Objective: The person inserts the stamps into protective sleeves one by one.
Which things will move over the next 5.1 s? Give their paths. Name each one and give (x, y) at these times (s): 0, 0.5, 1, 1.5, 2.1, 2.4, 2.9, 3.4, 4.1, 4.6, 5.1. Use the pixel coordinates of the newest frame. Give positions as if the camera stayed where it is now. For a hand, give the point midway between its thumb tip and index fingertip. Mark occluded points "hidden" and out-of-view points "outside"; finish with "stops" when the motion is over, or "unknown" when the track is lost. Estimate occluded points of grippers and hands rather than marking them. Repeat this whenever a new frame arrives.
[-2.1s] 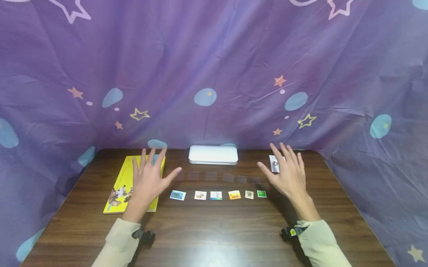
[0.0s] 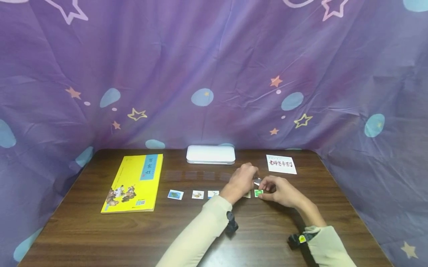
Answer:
green stamp: (259, 194) (260, 193) (261, 191) (249, 186) (224, 192) (224, 200) (226, 193) stops
clear plastic sleeve: (256, 182) (258, 182) (244, 181) (230, 180) (217, 195) (218, 199) stops
left hand: (259, 178) (261, 179) (261, 179) (236, 177) (224, 194) stops
right hand: (264, 192) (264, 192) (265, 188) (253, 184) (230, 193) (230, 198) (232, 193) (233, 196) stops

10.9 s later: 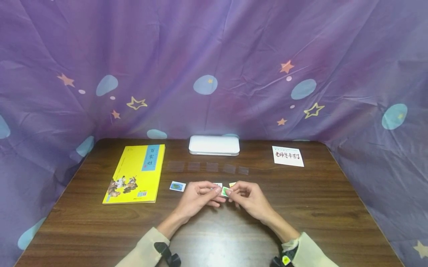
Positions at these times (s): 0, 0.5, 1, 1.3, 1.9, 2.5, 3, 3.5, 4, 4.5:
green stamp: (226, 192) (224, 194) (224, 195) (224, 194) (223, 194) (223, 194) (223, 194) (223, 194) (241, 183) (266, 179)
clear plastic sleeve: (223, 191) (223, 193) (222, 194) (223, 194) (223, 193) (223, 194) (223, 194) (223, 194) (241, 183) (266, 179)
left hand: (227, 188) (228, 189) (229, 191) (228, 190) (228, 190) (229, 191) (229, 192) (229, 191) (240, 179) (253, 168)
right hand: (232, 192) (232, 194) (233, 194) (233, 193) (233, 194) (232, 194) (232, 196) (233, 196) (246, 181) (270, 176)

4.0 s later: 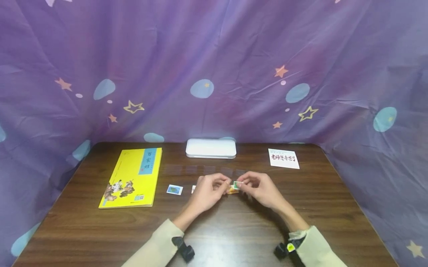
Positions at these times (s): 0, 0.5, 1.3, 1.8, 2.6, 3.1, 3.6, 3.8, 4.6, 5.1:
green stamp: (237, 185) (262, 181) hidden hidden (263, 182) stops
beige stamp: (247, 187) (247, 187) (246, 190) (247, 189) (230, 194) (226, 195) (226, 195) (226, 197) (227, 192) (226, 193)
clear plastic sleeve: (237, 185) (262, 181) hidden hidden (263, 182) stops
clear plastic sleeve: (240, 173) (240, 173) (242, 172) (224, 189) (220, 197) stops
left hand: (237, 181) (249, 170) (249, 171) (230, 187) (226, 196) stops
right hand: (243, 183) (267, 178) (252, 188) (250, 187) (237, 192) (232, 190) stops

